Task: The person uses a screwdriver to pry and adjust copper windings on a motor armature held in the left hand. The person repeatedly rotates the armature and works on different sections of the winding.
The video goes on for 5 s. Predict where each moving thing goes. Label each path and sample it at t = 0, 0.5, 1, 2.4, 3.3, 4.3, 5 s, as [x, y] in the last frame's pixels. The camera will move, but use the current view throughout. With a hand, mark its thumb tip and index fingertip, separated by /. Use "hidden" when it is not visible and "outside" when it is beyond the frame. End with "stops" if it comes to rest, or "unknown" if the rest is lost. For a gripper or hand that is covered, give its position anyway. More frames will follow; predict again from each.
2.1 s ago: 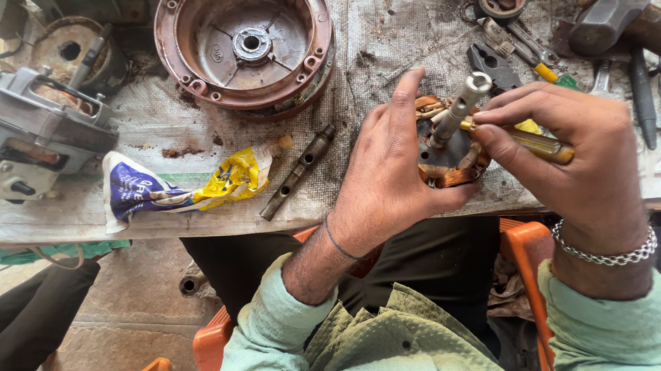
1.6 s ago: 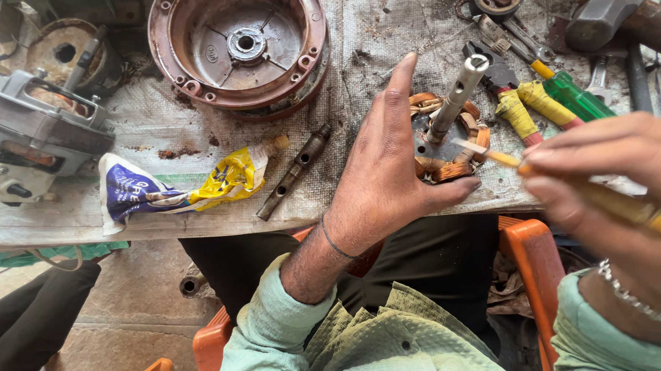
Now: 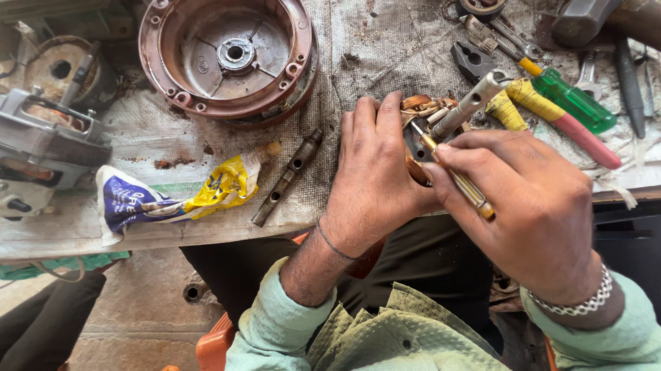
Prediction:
amber-handled screwdriver: [452, 169] [445, 172] [439, 172] [446, 172] [443, 171] [461, 173] [660, 149]
left hand: [448, 193]/[394, 93] [440, 196]/[393, 93] [433, 199]/[393, 94] [437, 191]/[393, 95] [438, 193]/[392, 95] [448, 198]/[399, 85] [399, 199]/[383, 70]
right hand: [431, 167]/[447, 149] [427, 181]/[437, 154] [413, 180]/[431, 157] [431, 181]/[447, 155] [431, 180]/[441, 156] [447, 181]/[463, 158] [557, 161]/[572, 125]

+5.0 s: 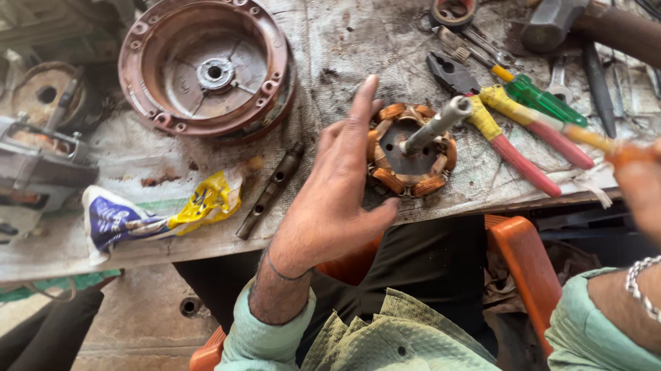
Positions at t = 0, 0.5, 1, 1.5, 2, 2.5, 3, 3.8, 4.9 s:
amber-handled screwdriver: [620, 151] [472, 140] [451, 156] [464, 145] [460, 135] [448, 127] [477, 133] [473, 123] [451, 137]
left hand: [385, 206]/[362, 81] [385, 198]/[366, 76] [438, 190]/[355, 79] [441, 190]/[360, 76] [444, 182]/[353, 73] [443, 183]/[371, 75] [445, 185]/[360, 72] [423, 194]/[356, 71] [436, 188]/[373, 77]
right hand: [526, 166]/[539, 131] [452, 151]/[464, 129] [440, 172]/[455, 146] [443, 155]/[454, 127] [439, 151]/[452, 122] [435, 142]/[442, 114] [459, 145]/[469, 114] [456, 143]/[460, 108] [439, 151]/[446, 124]

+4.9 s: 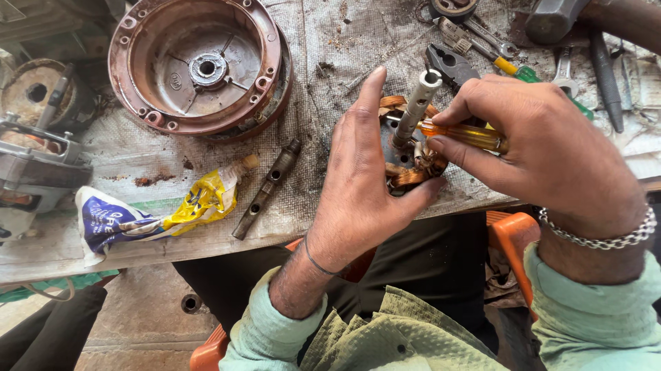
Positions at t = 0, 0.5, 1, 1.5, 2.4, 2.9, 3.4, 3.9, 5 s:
amber-handled screwdriver: [452, 132] [468, 133] [455, 124] [447, 133] [456, 132] [447, 142] [455, 137] [452, 126] [442, 139]
left hand: [436, 185]/[372, 71] [443, 181]/[355, 69] [439, 182]/[355, 68] [436, 187]/[378, 74] [437, 189]/[362, 72] [426, 186]/[383, 78] [439, 187]/[365, 73] [431, 190]/[360, 74] [433, 182]/[370, 77]
right hand: [440, 147]/[447, 119] [453, 150]/[460, 119] [444, 143]/[446, 107] [435, 148]/[446, 123] [445, 148]/[458, 122] [430, 148]/[445, 132] [444, 150]/[456, 126] [441, 143]/[448, 108] [430, 152]/[440, 136]

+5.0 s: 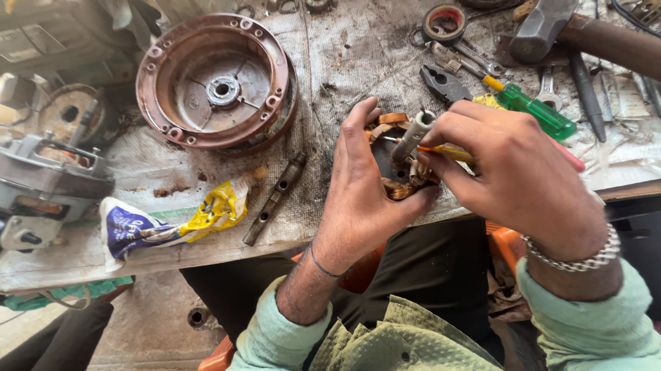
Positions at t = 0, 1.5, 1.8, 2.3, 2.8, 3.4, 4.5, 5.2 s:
amber-handled screwdriver: [438, 150] [481, 150] [486, 153] [445, 147] [435, 147] stops
left hand: [431, 192]/[369, 95] [441, 195]/[382, 120] [411, 208]/[360, 99] [428, 201]/[363, 98] [438, 204]/[354, 97] [431, 193]/[377, 93] [438, 190]/[362, 87] [435, 190]/[367, 92]
right hand: [428, 163]/[436, 148] [462, 161]/[470, 142] [464, 168]/[472, 141] [436, 162]/[438, 134] [426, 161]/[424, 136] [430, 159]/[434, 137] [436, 161]/[442, 141] [435, 161]/[445, 143]

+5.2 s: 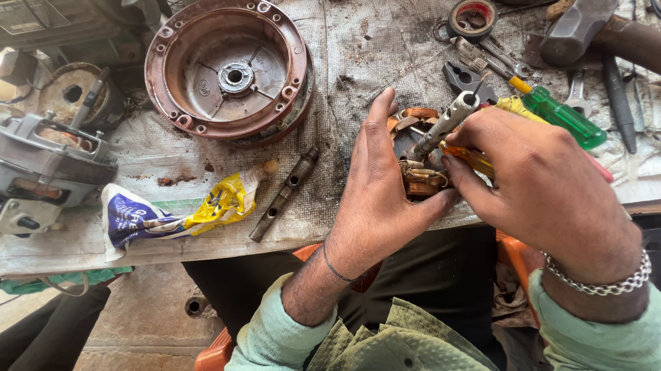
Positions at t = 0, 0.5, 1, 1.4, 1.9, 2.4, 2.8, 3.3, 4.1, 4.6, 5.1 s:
amber-handled screwdriver: [456, 151] [463, 154] [456, 152] [464, 150] [458, 151] [474, 150] [463, 154] [463, 153] [488, 159] [479, 158] [478, 157]
left hand: [448, 193]/[384, 87] [455, 194]/[386, 86] [451, 195]/[382, 86] [451, 196]/[390, 84] [444, 196]/[388, 87] [449, 197]/[383, 85] [445, 197]/[398, 85] [447, 195]/[391, 90] [435, 203]/[388, 86] [441, 200]/[379, 89] [421, 213]/[375, 91]
right hand: [450, 163]/[462, 145] [461, 169]/[465, 146] [450, 169]/[460, 144] [453, 160]/[460, 138] [443, 159]/[455, 142] [459, 161]/[474, 142] [450, 162]/[456, 140] [451, 163]/[460, 143] [469, 168]/[479, 143] [457, 171]/[464, 137] [458, 172]/[464, 135]

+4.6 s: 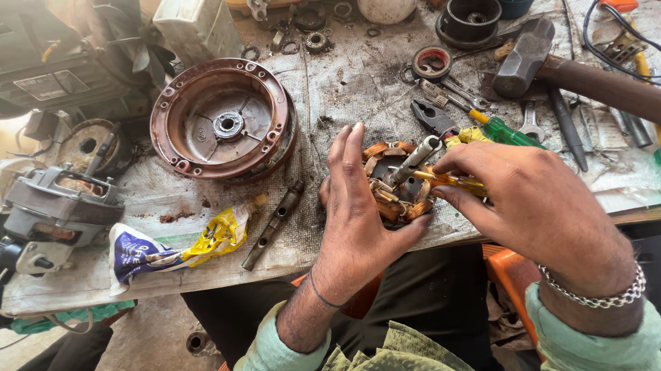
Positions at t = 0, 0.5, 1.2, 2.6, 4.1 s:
amber-handled screwdriver: [454, 181] [452, 180] [445, 187] [445, 176] [439, 186]
left hand: [426, 222]/[356, 125] [407, 236]/[352, 128] [428, 223]/[354, 138] [430, 221]/[365, 138] [424, 221]/[372, 136]
right hand: [436, 194]/[439, 163] [436, 195]/[438, 162] [429, 192]/[436, 172] [429, 187]/[438, 168] [427, 192]/[436, 176]

